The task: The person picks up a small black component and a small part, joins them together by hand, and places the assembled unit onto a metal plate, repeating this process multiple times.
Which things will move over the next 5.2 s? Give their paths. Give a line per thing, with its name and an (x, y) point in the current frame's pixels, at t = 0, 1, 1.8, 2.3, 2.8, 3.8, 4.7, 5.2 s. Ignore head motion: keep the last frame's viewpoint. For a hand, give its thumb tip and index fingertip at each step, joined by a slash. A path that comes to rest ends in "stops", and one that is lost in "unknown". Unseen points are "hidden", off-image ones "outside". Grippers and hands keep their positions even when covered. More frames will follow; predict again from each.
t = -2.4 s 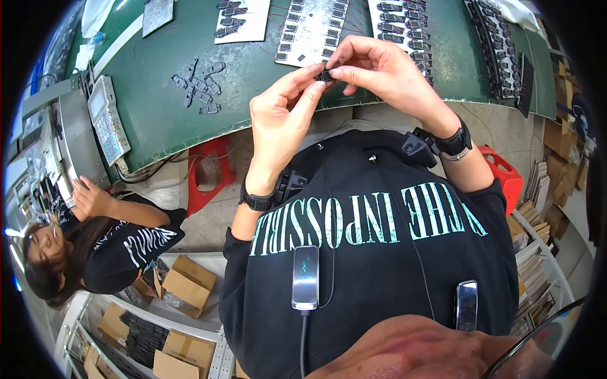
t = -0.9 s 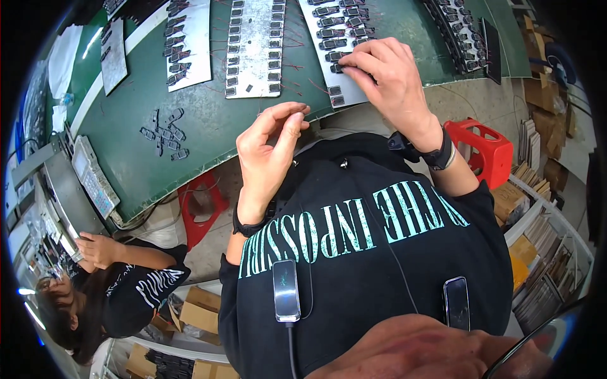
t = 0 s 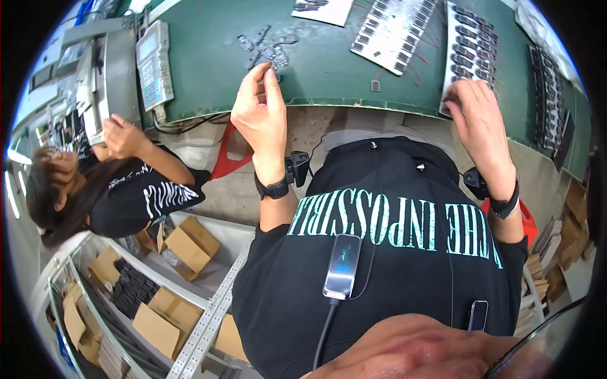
black plastic housing: (280, 55) (314, 59) (307, 59) (398, 73) (405, 76) (424, 106) (460, 91) (461, 77)
small wired speaker: hidden (462, 74) (432, 71) (417, 74) (408, 76) (425, 107) (461, 91) (463, 78)
left hand: (270, 75)/(267, 68) (317, 84)/(316, 71) (313, 68)/(300, 57) (390, 80)/(388, 57) (399, 87)/(397, 63) (415, 105)/(416, 91) (362, 74)/(365, 62) (277, 63)/(274, 55)
right hand: (456, 104)/(451, 90) (466, 85)/(460, 61) (440, 79)/(430, 64) (429, 79)/(421, 67) (418, 82)/(414, 71) (429, 110)/(432, 99) (462, 107)/(464, 98) (447, 118)/(447, 108)

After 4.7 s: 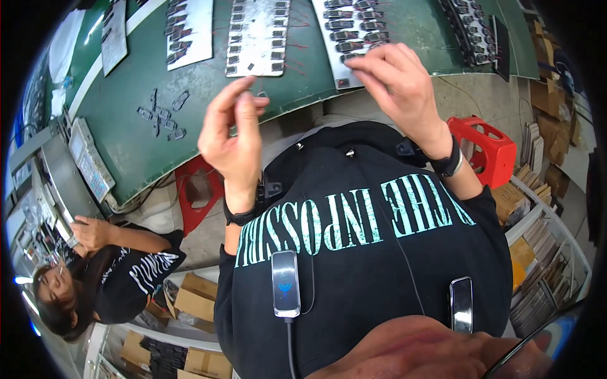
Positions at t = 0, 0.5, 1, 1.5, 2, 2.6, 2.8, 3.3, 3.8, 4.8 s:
black plastic housing: (180, 100) (180, 100) (175, 113) (276, 69) (290, 68) (299, 74) (300, 74) (302, 76) (306, 79) (317, 91)
small wired speaker: (342, 83) (346, 88) (333, 71) (320, 55) (292, 67) (300, 73) (301, 74) (303, 75) (307, 78) (320, 92)
left hand: (246, 95)/(245, 82) (179, 118)/(174, 111) (181, 111)/(171, 107) (271, 83)/(258, 61) (289, 83)/(278, 59) (294, 86)/(288, 66) (295, 87)/(289, 67) (298, 89)/(294, 70) (302, 90)/(296, 73) (307, 99)/(306, 85)
right hand: (365, 71)/(363, 62) (357, 90)/(352, 80) (345, 65)/(339, 59) (333, 55)/(321, 48) (310, 73)/(299, 63) (311, 71)/(307, 65) (311, 71)/(309, 64) (312, 72)/(308, 66) (318, 79)/(313, 67) (326, 92)/(320, 86)

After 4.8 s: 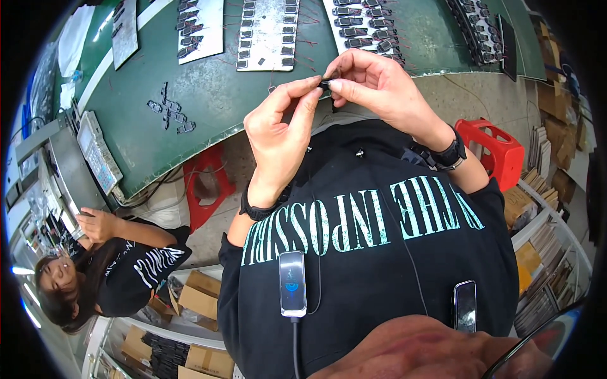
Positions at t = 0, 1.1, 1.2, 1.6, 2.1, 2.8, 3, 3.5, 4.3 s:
black plastic housing: (324, 85) (325, 79) (325, 79) (327, 57) (313, 52) (332, 65) (331, 62) (330, 62) (327, 67)
small wired speaker: (327, 84) (327, 79) (327, 79) (331, 82) (378, 53) (339, 63) (338, 58) (332, 58) (330, 66)
left hand: (314, 92)/(313, 79) (313, 86)/(314, 73) (312, 86)/(313, 73) (312, 76)/(313, 68) (313, 61)/(304, 58) (331, 76)/(326, 56) (325, 76)/(319, 54) (318, 69)/(321, 55) (319, 68)/(330, 67)
right hand: (333, 86)/(327, 80) (340, 86)/(336, 76) (339, 87)/(336, 75) (344, 88)/(340, 80) (384, 64)/(384, 46) (351, 65)/(342, 54) (351, 60)/(342, 49) (346, 62)/(339, 51) (344, 69)/(336, 59)

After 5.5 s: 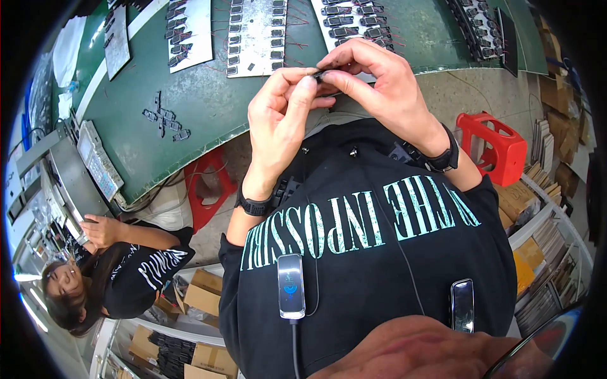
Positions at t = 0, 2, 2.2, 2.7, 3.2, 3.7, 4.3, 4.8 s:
right hand: (334, 74)/(327, 63) (334, 76)/(331, 65) (333, 75)/(329, 66) (329, 76)/(324, 66) (323, 74)/(319, 69) (328, 69)/(323, 63) (329, 76)/(323, 68) (327, 77)/(314, 66)

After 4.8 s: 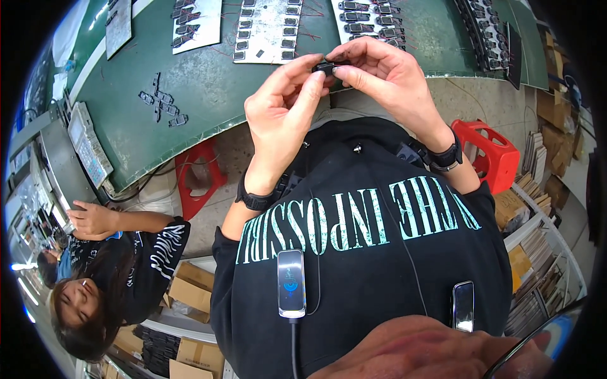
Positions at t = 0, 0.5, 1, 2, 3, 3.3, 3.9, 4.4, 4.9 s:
black plastic housing: (326, 67) (329, 72) (333, 80) (367, 74) (376, 71) stops
small wired speaker: (329, 66) (331, 71) (334, 79) (368, 74) (377, 71) stops
black plastic housing: (178, 121) (178, 121) (178, 121) (178, 121) (178, 121) (178, 121) (186, 112) (246, 77) (238, 87)
small wired speaker: hidden (261, 84) (261, 84) (261, 84) (261, 84) (253, 80) (299, 71) (347, 68) (336, 97)
left hand: (321, 79)/(318, 60) (322, 86)/(317, 63) (331, 89)/(326, 74) (339, 82)/(338, 70) (338, 138)/(327, 139) (278, 132)/(271, 133) (201, 119)/(194, 112) (250, 102)/(244, 90) (239, 95)/(226, 84)
right hand: (342, 73)/(329, 60) (342, 77)/(332, 63) (348, 86)/(341, 74) (382, 75)/(380, 66) (308, 66)/(299, 59) (255, 82)/(249, 75) (295, 83)/(273, 83) (351, 80)/(333, 66) (347, 98)/(336, 94)

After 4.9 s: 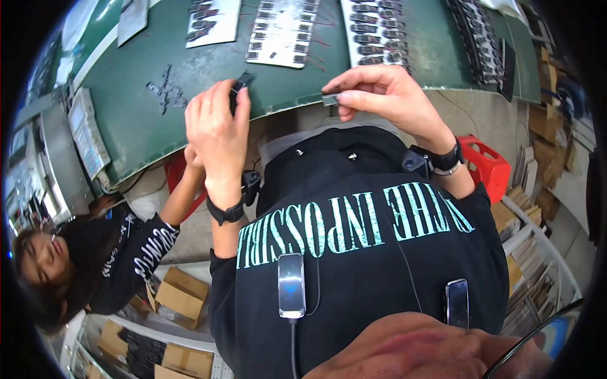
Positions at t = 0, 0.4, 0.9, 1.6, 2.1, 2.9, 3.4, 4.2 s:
black plastic housing: (241, 84) (278, 73) (311, 73) (308, 81) (321, 89) (327, 93) (335, 102) (362, 84)
small wired speaker: (330, 99) (422, 60) (343, 66) (314, 79) (324, 88) (329, 92) (338, 102) (368, 84)
left hand: (240, 92)/(230, 81) (272, 86)/(260, 66) (303, 89)/(296, 66) (305, 91)/(301, 72) (314, 97)/(312, 79) (319, 103)/(317, 88) (330, 106)/(328, 98) (350, 88)/(349, 79)
right hand: (340, 96)/(331, 93) (428, 66)/(415, 57) (353, 70)/(345, 58) (325, 80)/(319, 72) (333, 87)/(329, 82) (336, 90)/(335, 81) (347, 107)/(342, 97) (377, 91)/(377, 76)

